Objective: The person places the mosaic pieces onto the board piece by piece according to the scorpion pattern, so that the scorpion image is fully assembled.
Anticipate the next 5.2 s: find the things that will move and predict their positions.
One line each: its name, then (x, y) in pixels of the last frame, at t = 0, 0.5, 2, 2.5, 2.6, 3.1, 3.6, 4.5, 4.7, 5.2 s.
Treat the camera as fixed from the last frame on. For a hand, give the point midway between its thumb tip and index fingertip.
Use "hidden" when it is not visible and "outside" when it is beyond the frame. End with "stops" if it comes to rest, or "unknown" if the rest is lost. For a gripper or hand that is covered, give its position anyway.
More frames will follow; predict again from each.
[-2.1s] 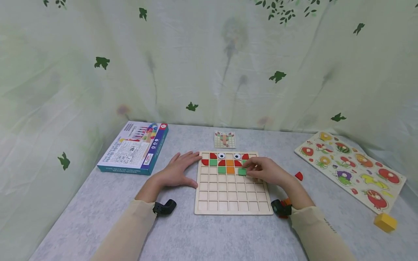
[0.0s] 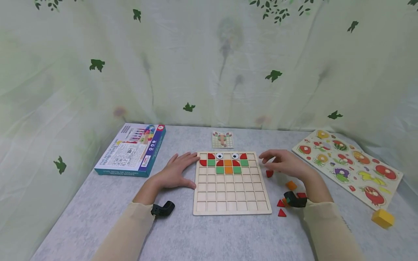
red quarter-circle tile: (269, 173) (269, 173) (262, 164) (252, 160) (249, 162) (237, 168) (226, 171) (221, 178) stops
right hand: (255, 163) (260, 170) (255, 164) (246, 159) (243, 161) (231, 169) (221, 172) (215, 179) stops

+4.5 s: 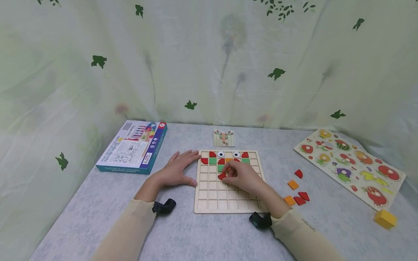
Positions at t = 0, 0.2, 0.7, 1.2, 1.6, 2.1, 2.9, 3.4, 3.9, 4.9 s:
right hand: (217, 177) (217, 177) (218, 178) (218, 177) (217, 177) (217, 177) (219, 178) (224, 179) (259, 163) (287, 170)

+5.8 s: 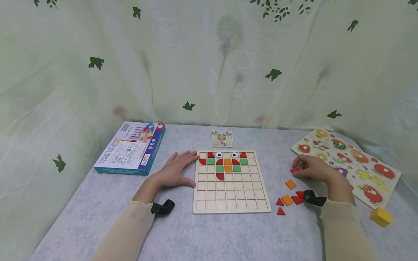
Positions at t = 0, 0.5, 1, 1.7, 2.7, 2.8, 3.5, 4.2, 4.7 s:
red quarter-circle tile: (294, 170) (288, 164) (278, 161) (261, 163) (244, 171) (243, 172) (238, 175) stops
right hand: (286, 171) (279, 166) (271, 160) (254, 163) (237, 172) (236, 172) (231, 175) stops

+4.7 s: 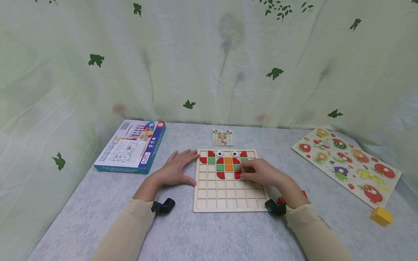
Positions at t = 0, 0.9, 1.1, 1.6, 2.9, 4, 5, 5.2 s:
orange square tile: (291, 183) (291, 183) (291, 183) (291, 183) (277, 170) (256, 165) (239, 167) (235, 169)
right hand: (232, 176) (256, 172) (265, 171) (281, 179) (271, 170) (250, 163) (232, 167) (229, 170)

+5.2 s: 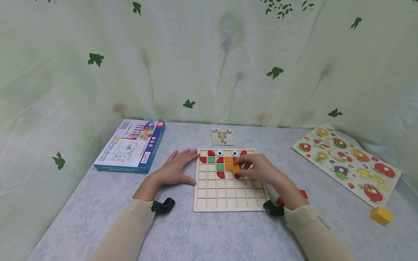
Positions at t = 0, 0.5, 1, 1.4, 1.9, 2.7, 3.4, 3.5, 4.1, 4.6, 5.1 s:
orange square tile: (235, 169) (232, 174) stops
orange square tile: (288, 199) (288, 199) (288, 199) (288, 199) (288, 199) (288, 199) (288, 199) (287, 197) (284, 188) (281, 179) (275, 173)
right hand: (229, 170) (225, 175) (223, 175) (222, 176) (223, 175) (254, 172) (273, 189) (273, 190) (274, 190) (272, 180) (266, 173)

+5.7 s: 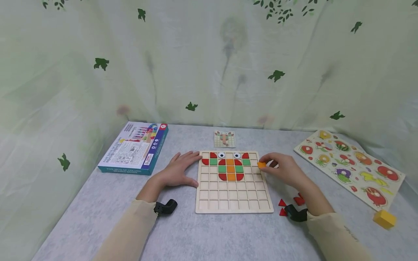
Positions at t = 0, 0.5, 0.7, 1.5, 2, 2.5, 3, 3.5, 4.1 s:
orange square tile: (262, 165) (245, 168) (238, 174) (233, 184) stops
right hand: (254, 166) (237, 170) (230, 175) (225, 186) (225, 186) (228, 184) (242, 179) (270, 176) (286, 189)

